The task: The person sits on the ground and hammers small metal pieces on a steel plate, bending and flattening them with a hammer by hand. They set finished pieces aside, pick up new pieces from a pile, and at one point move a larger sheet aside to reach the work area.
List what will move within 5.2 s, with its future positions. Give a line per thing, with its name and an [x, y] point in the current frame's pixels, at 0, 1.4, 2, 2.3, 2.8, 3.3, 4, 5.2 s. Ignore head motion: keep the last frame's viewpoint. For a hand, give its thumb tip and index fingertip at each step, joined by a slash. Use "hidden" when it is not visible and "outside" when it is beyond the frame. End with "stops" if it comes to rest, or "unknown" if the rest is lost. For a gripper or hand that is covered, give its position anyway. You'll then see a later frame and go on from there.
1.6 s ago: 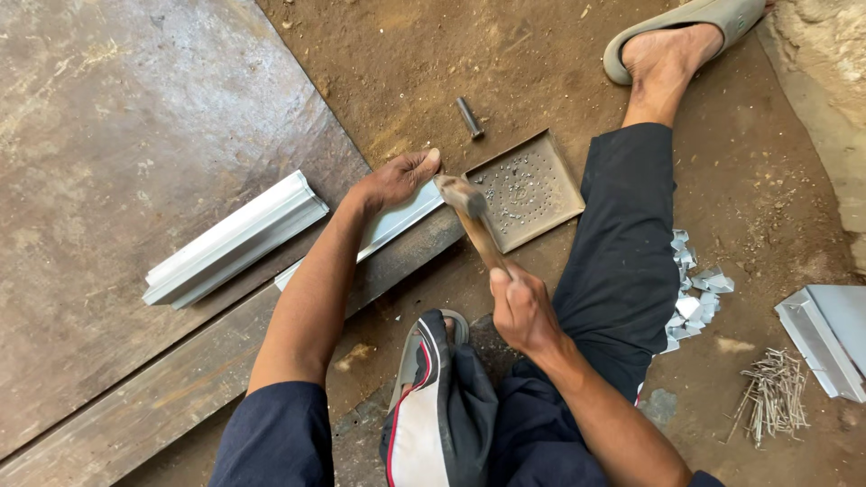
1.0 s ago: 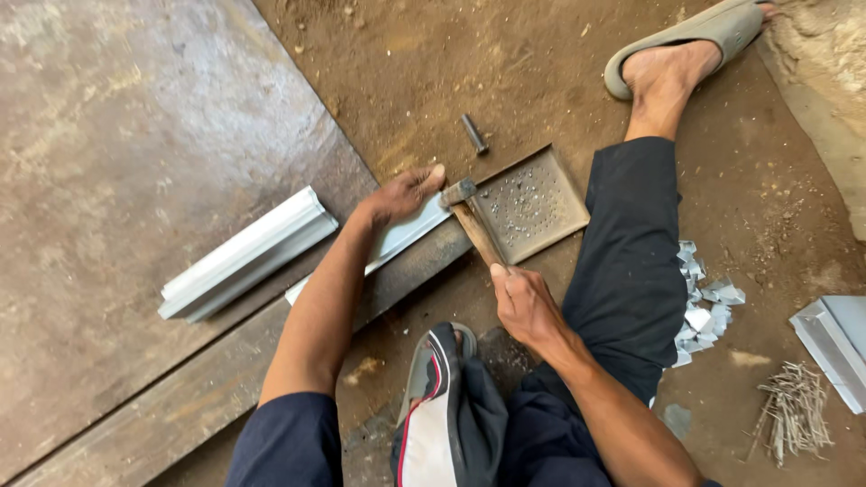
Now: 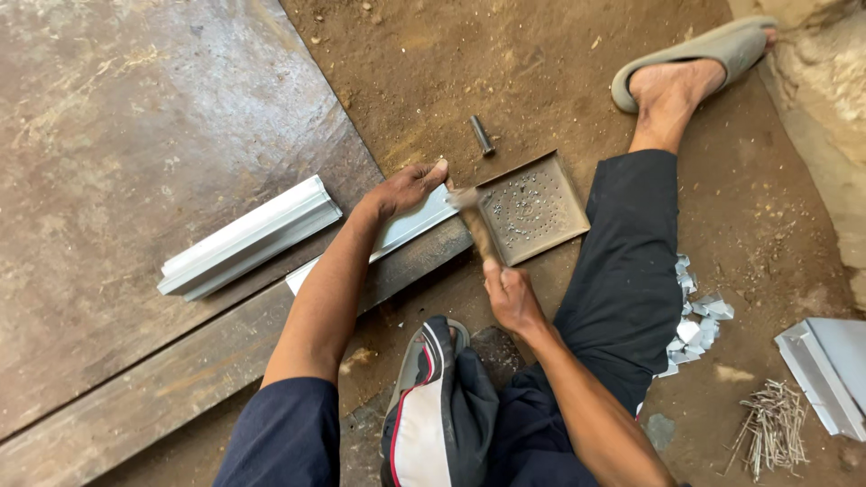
wooden-handled hammer: [482, 238] [590, 266] [564, 332] stops
folded sheet-metal channel: [384, 235] [460, 268] [474, 292] [480, 294] [478, 300] [478, 298] [483, 311] [484, 300]
left hand: [454, 165]/[454, 181] [502, 248]/[525, 221] [517, 269]/[533, 249] [522, 273]/[540, 250] [521, 277]/[540, 255] [525, 276]/[542, 255] [529, 297]/[552, 276] [526, 284]/[536, 242]
right hand: [482, 255]/[488, 286] [582, 281]/[596, 292] [582, 248]/[576, 254] [576, 252]/[573, 254] [571, 251]/[563, 251] [568, 243]/[559, 245] [545, 252]/[538, 246] [540, 257]/[545, 233]

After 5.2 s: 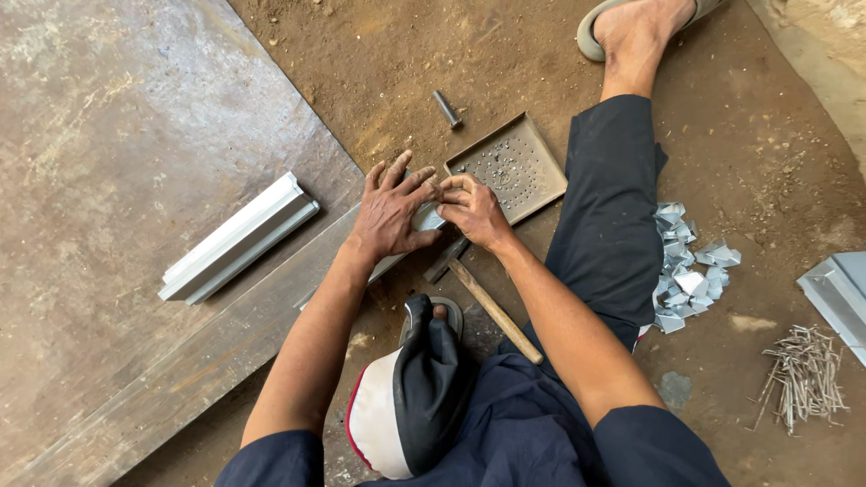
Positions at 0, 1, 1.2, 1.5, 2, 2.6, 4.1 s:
wooden-handled hammer: [483, 299] [466, 253] [461, 242] [468, 244] [468, 245] [512, 269] [585, 337]
folded sheet-metal channel: [383, 262] [377, 262] [377, 258] [380, 261] [383, 259] [381, 258] [437, 294]
left hand: [431, 240]/[435, 191] [422, 238]/[424, 189] [419, 240]/[422, 188] [423, 237]/[424, 189] [426, 236]/[423, 185] [427, 233]/[422, 181] [445, 297]/[438, 293]
right hand: [430, 205]/[437, 178] [470, 277]/[474, 286] [469, 277]/[470, 287] [467, 272]/[477, 292] [461, 269]/[470, 292] [499, 294]/[505, 317] [697, 268]/[699, 266]

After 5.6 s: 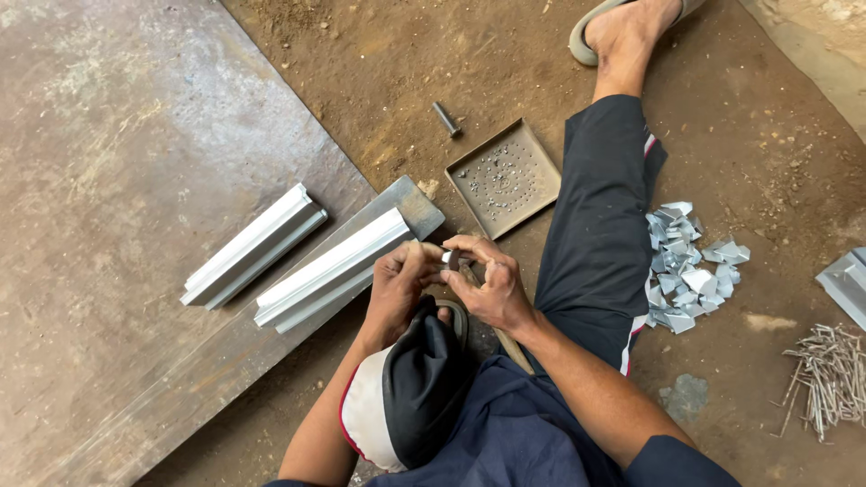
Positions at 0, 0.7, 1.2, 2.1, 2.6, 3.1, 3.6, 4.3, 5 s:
folded sheet-metal channel: [336, 271] [336, 271] [336, 271] [365, 244] [373, 238] [372, 243] [374, 245] [358, 206] [352, 198]
small bent metal bracket: [449, 258] [446, 253] [444, 249] [443, 196] [434, 198] [419, 195] [424, 192] hidden hidden
left hand: [425, 247]/[438, 253] [443, 267]/[434, 239] [436, 246]/[440, 252] [405, 239]/[391, 218] [414, 228]/[400, 209] [444, 225]/[445, 178] [442, 215]/[440, 201] [427, 144]/[430, 164] [406, 134]/[420, 156]
right hand: [446, 273]/[448, 244] [449, 281]/[440, 259] [445, 259]/[435, 234] [437, 207]/[425, 183] [432, 207]/[422, 184] [497, 196]/[495, 185] [494, 196]/[495, 204] [475, 192]/[476, 184] [406, 164]/[406, 159]

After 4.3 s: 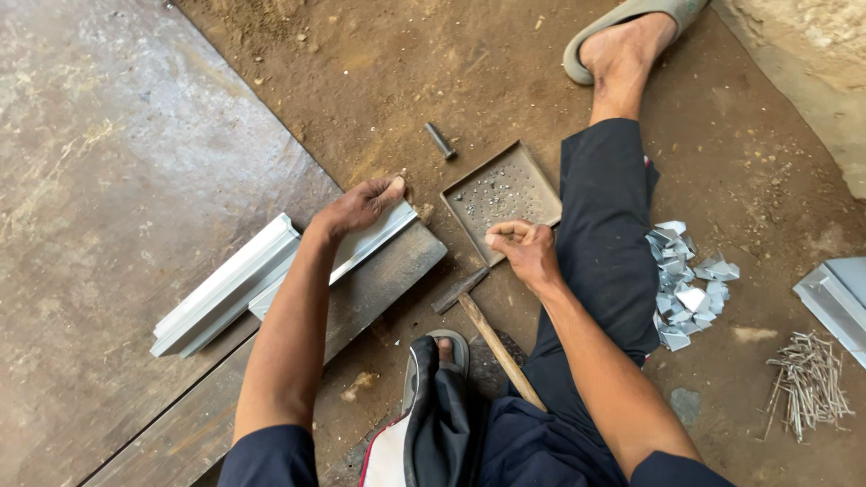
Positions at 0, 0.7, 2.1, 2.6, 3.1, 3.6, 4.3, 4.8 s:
wooden-handled hammer: [491, 337] [491, 337] [463, 258] [461, 247] [481, 232] [650, 286] [548, 295] [509, 321]
folded sheet-metal channel: [344, 252] [333, 241] [336, 253] [338, 247] [337, 248] [334, 246] [335, 260] [430, 303]
left hand: [420, 175]/[421, 194] [395, 163]/[410, 185] [409, 172]/[421, 193] [413, 173]/[412, 170] [410, 172]/[419, 182] [407, 165]/[412, 172] [409, 231]/[395, 191] [457, 263]/[466, 230]
right hand: [476, 227]/[475, 217] [396, 197]/[396, 190] [473, 284]/[472, 291] [467, 280]/[464, 273] [493, 279]/[483, 301] [562, 300]/[541, 308] [532, 328]/[554, 348] [498, 250]/[491, 232]

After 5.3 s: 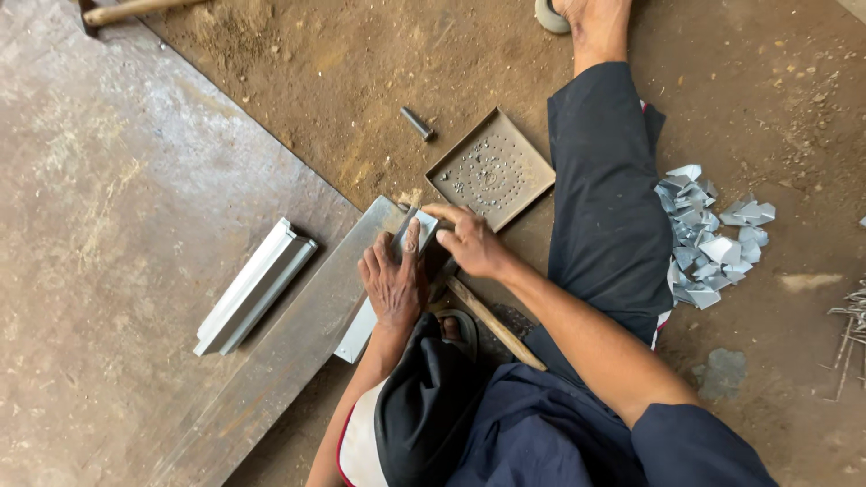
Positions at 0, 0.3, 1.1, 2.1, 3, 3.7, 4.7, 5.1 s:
wooden-handled hammer: [483, 314] [483, 314] [483, 314] [483, 314] [483, 314] [497, 302] [461, 250] [523, 281]
left hand: [422, 256]/[416, 219] [421, 260]/[422, 226] [410, 266]/[412, 231] [425, 285]/[434, 250] [430, 257]/[401, 204] [422, 255]/[405, 214] [422, 253]/[406, 210] [422, 254]/[403, 207]
right hand: [439, 235]/[425, 209] [486, 200]/[476, 193] [449, 199]/[451, 218] [403, 229]/[396, 225] [391, 227]/[390, 199] [477, 319]/[493, 331] [451, 290]/[465, 299] [472, 322]/[475, 337]

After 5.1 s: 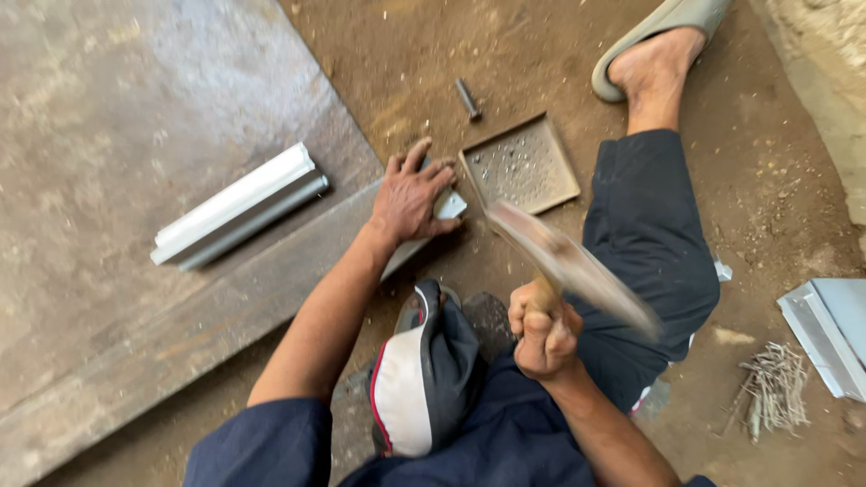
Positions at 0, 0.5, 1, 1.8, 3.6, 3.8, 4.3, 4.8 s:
wooden-handled hammer: [552, 277] [585, 314] [512, 239] [479, 237] [504, 302] stops
folded sheet-metal channel: [403, 248] [403, 249] [401, 246] [354, 246] [852, 414] [825, 380] hidden hidden
folded sheet-metal channel: [237, 203] [237, 203] [237, 203] [237, 203] [237, 203] [237, 203] [340, 227] [320, 236]
small bent metal bracket: [452, 204] [451, 207] [449, 204] [418, 207] hidden hidden hidden hidden
left hand: [457, 226]/[453, 174] [458, 227]/[454, 173] [456, 226]/[449, 168] [408, 236]/[398, 197] unknown
right hand: [533, 298]/[519, 315] [510, 312]/[508, 312] [507, 256]/[505, 284] [503, 276]/[504, 296] [852, 388]/[840, 392] [809, 336]/[805, 344] [539, 269]/[534, 268] [541, 263]/[537, 262]

